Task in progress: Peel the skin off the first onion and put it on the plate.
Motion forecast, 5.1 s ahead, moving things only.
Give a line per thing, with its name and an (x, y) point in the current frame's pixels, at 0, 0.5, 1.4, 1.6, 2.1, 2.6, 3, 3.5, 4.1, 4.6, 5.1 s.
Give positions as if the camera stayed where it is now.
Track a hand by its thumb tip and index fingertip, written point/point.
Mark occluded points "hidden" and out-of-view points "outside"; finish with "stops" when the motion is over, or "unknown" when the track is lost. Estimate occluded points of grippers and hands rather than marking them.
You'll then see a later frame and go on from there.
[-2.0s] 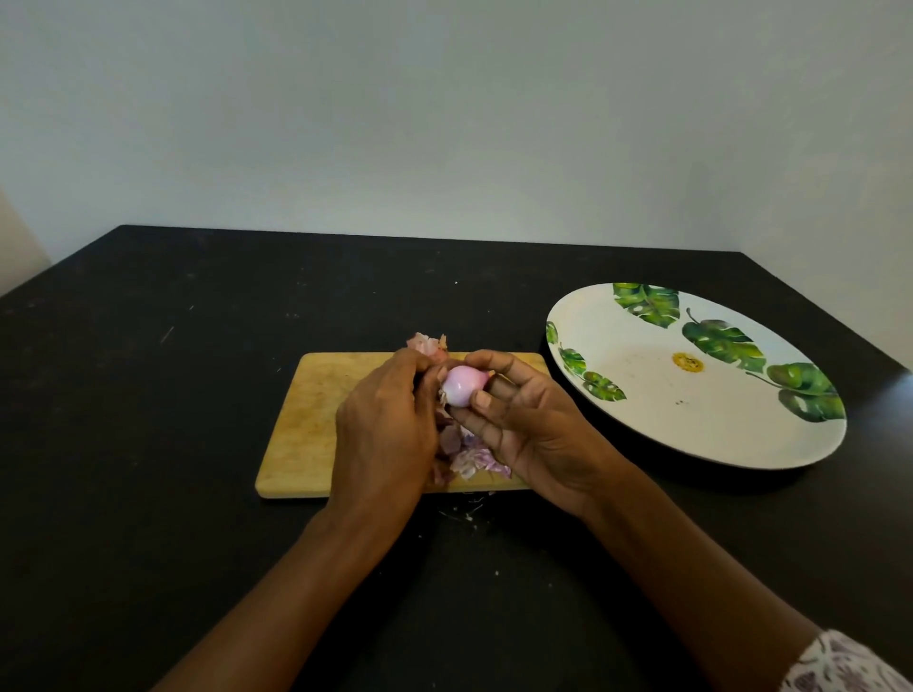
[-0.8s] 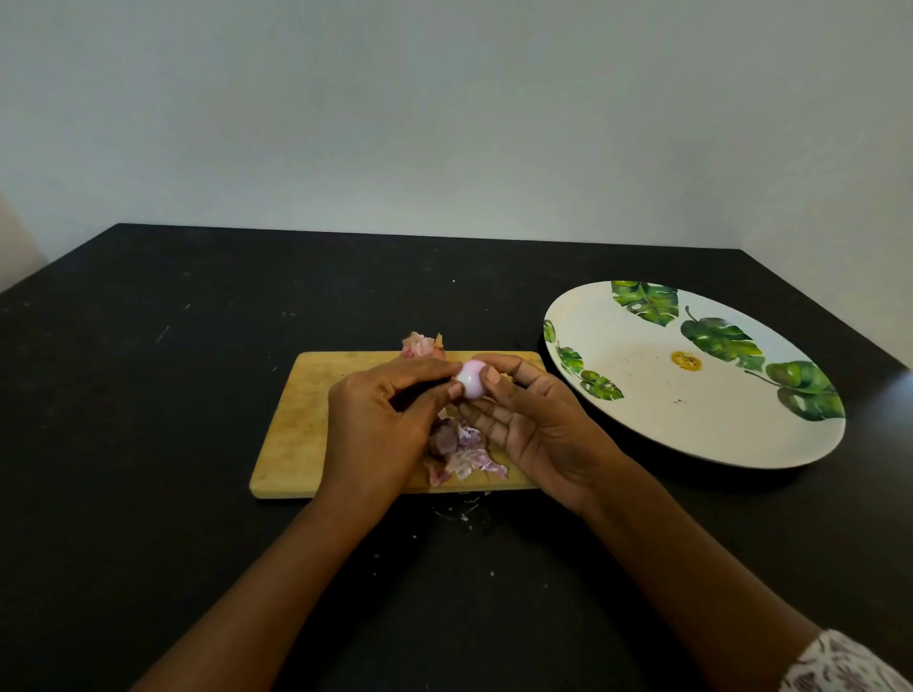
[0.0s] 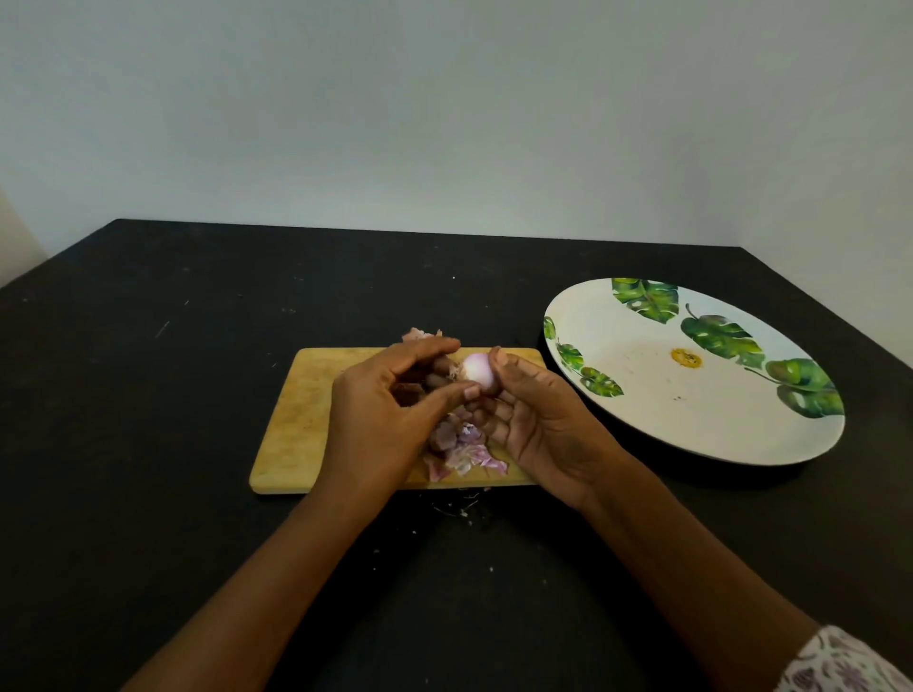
left hand: (478, 386)/(465, 337) (468, 378)/(464, 386) (462, 368)/(460, 348) (462, 368)/(461, 359) (460, 365)/(461, 346) (446, 370)/(452, 315) (454, 369)/(460, 342) (424, 367)/(442, 357) (442, 369)/(453, 319) (451, 360)/(456, 337) (456, 366)/(459, 342)
right hand: (494, 355)/(463, 361) (494, 343)/(452, 372) (498, 344)/(459, 373) (491, 346)/(452, 372) (495, 345)/(461, 378) (488, 358)/(451, 365) (489, 360)/(460, 367) (490, 357)/(450, 373) (487, 369)/(460, 348) (481, 378)/(469, 341) (449, 396)/(457, 351)

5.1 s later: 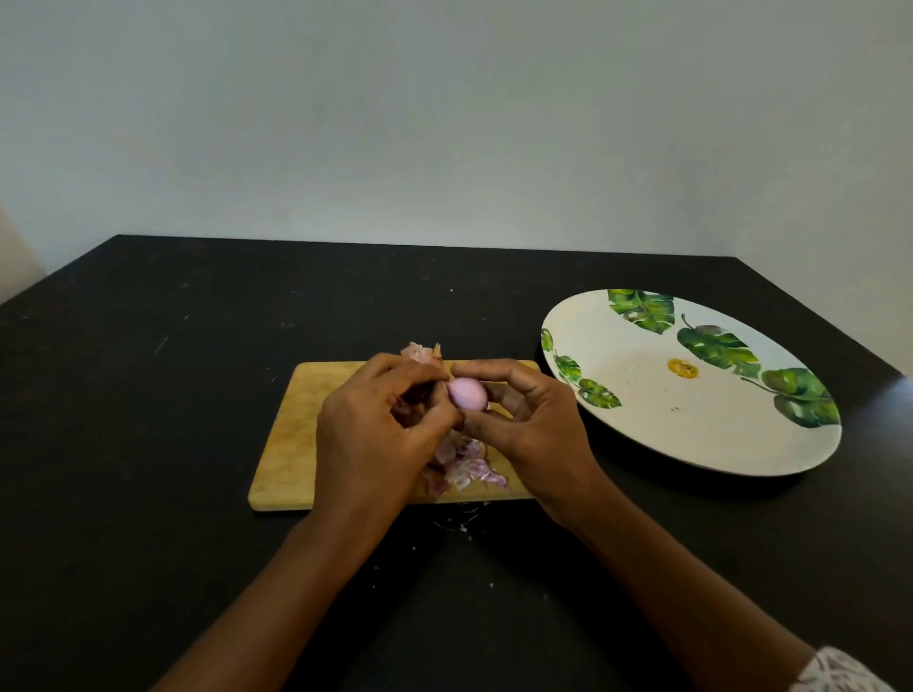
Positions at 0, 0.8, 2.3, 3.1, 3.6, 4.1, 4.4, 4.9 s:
small pale purple onion: (466, 395) (458, 392) (456, 400) (474, 399) (499, 388) (476, 386) (478, 396) (467, 391)
left hand: (453, 382)/(456, 357) (413, 346)/(412, 324) (436, 382)/(410, 361) (455, 386)/(427, 367) (436, 380)/(409, 368) (459, 377)/(444, 340) (464, 381)/(452, 346) (442, 380)/(433, 363)
right hand: (447, 411)/(454, 365) (445, 406)/(449, 362) (460, 407)/(446, 374) (482, 373)/(444, 396) (500, 368)/(437, 361) (486, 370)/(445, 367) (495, 376)/(465, 386) (446, 410)/(461, 373)

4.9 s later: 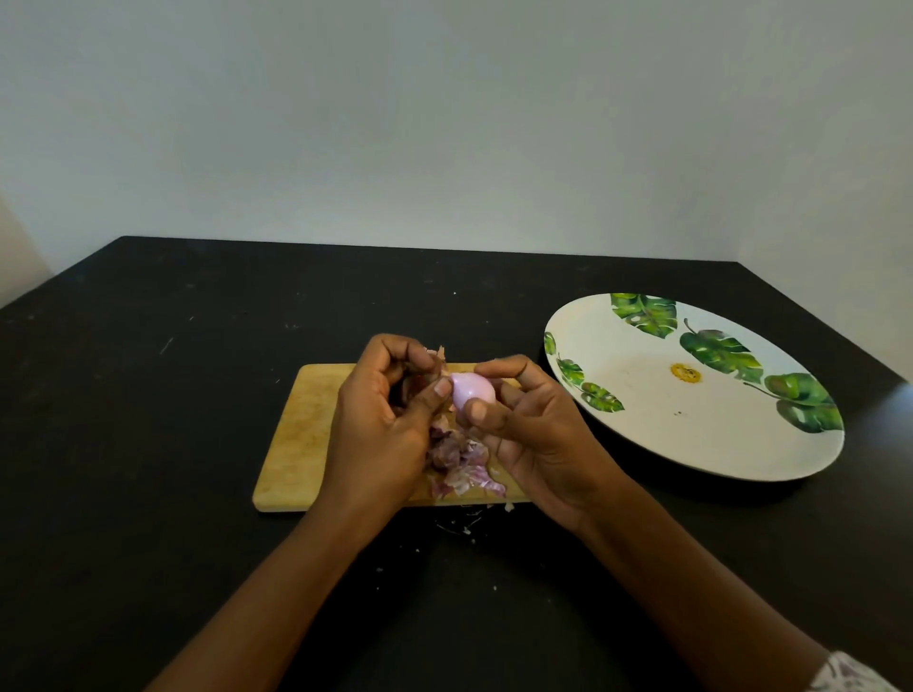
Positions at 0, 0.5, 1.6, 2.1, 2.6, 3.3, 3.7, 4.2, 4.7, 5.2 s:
small pale purple onion: (472, 394) (482, 382) (462, 397) (475, 377) (473, 383) (473, 372) (459, 389) (465, 409) stops
left hand: (447, 383)/(438, 366) (450, 383)/(441, 368) (440, 377)/(414, 366) (420, 354)/(407, 338) (455, 384)/(454, 356) (492, 397)/(477, 336) (462, 407)/(469, 349) (462, 416)/(490, 361) (461, 419)/(485, 369) (468, 420)/(475, 374)
right hand: (451, 413)/(466, 376) (475, 392)/(471, 362) (471, 383)/(447, 368) (489, 388)/(468, 349) (483, 394)/(471, 358) (493, 376)/(460, 356) (482, 378)/(480, 363) (471, 405)/(483, 404) (476, 406)/(487, 405) (475, 396)/(488, 408)

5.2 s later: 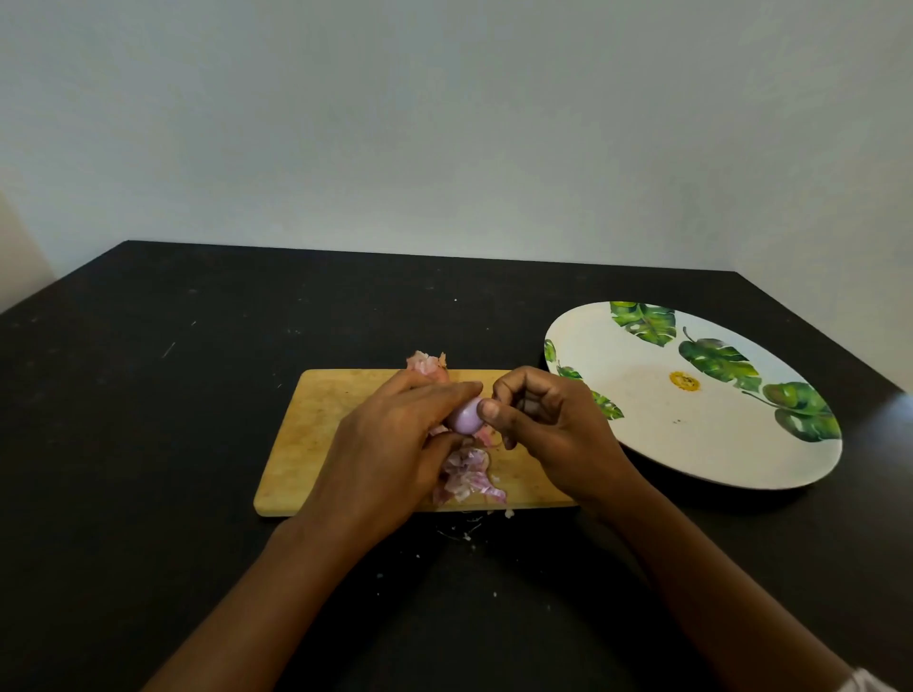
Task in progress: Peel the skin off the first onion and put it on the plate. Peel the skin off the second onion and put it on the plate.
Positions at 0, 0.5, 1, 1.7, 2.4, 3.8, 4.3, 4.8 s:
small pale purple onion: (466, 415) (469, 391) (464, 395) (624, 385) stops
larger red-skinned onion: hidden hidden hidden (406, 419) (404, 395) (471, 400) (459, 405) (491, 395)
left hand: (469, 426)/(476, 381) (484, 417)/(472, 346) (492, 420)/(459, 330) (422, 404)/(395, 367) (438, 418)/(411, 362) (449, 403)/(420, 364) (439, 398)/(405, 362) (421, 384)/(406, 365)
right hand: (477, 403)/(489, 414) (486, 399)/(497, 399) (481, 388)/(486, 355) (615, 380)/(633, 368) (544, 372)/(548, 343) (448, 439)/(472, 372) (447, 427)/(450, 371) (511, 371)/(470, 379)

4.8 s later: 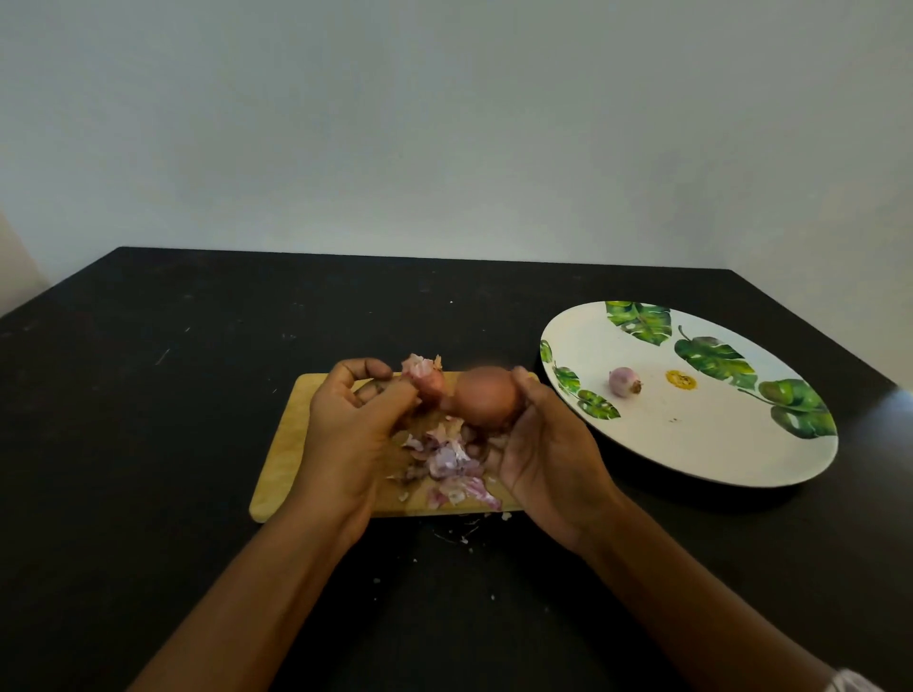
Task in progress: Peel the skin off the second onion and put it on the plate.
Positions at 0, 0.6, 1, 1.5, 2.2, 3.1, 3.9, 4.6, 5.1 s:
larger red-skinned onion: (486, 397) (479, 403) (472, 406) (463, 411) (505, 386) (481, 393) (477, 402) (469, 413) (487, 406)
left hand: (416, 387)/(401, 368) (462, 398)/(455, 355) (452, 395)/(442, 365) (437, 401)/(419, 370) (419, 386)/(415, 374) (462, 420)/(469, 358) (456, 397)/(436, 361) (441, 397)/(433, 391) (448, 395)/(427, 361)
right hand: (506, 373)/(466, 381) (494, 372)/(452, 391) (479, 383)/(450, 385) (478, 389)/(434, 395) (533, 363)/(479, 369) (485, 398)/(471, 363) (446, 444)/(476, 368) (445, 452)/(455, 384) (445, 440)/(491, 378)

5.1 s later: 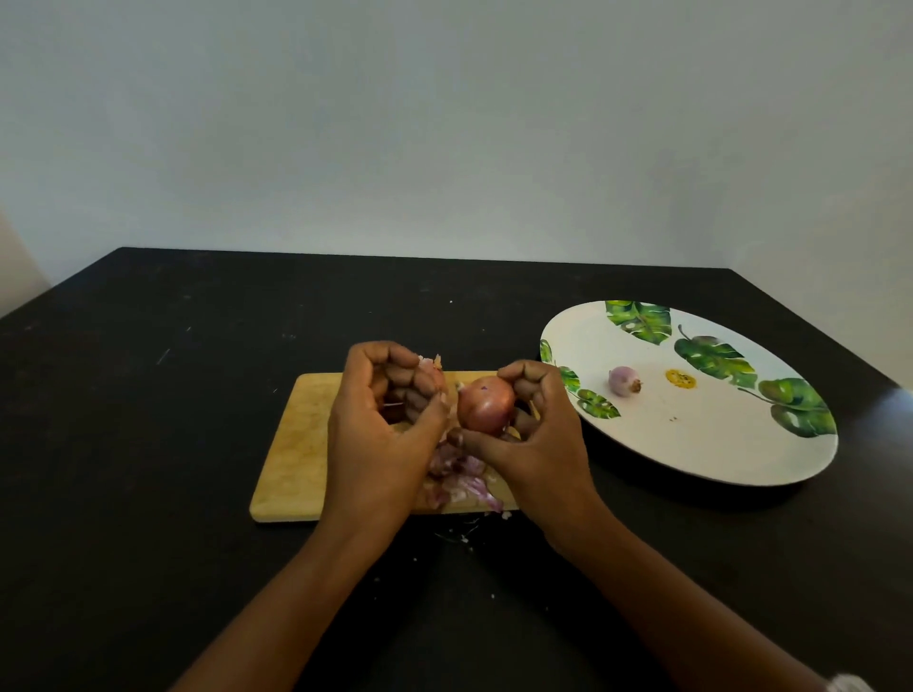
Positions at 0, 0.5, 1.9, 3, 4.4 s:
larger red-skinned onion: (486, 405) (476, 401) (500, 438) (496, 429) (469, 408)
left hand: (448, 395)/(427, 361) (456, 388)/(444, 350) (495, 422)/(481, 372) (464, 415)/(481, 425) (445, 384)/(438, 354)
right hand: (444, 440)/(490, 378) (498, 376)/(448, 397) (497, 374)/(464, 462) (491, 377)/(481, 458) (466, 403)/(441, 388)

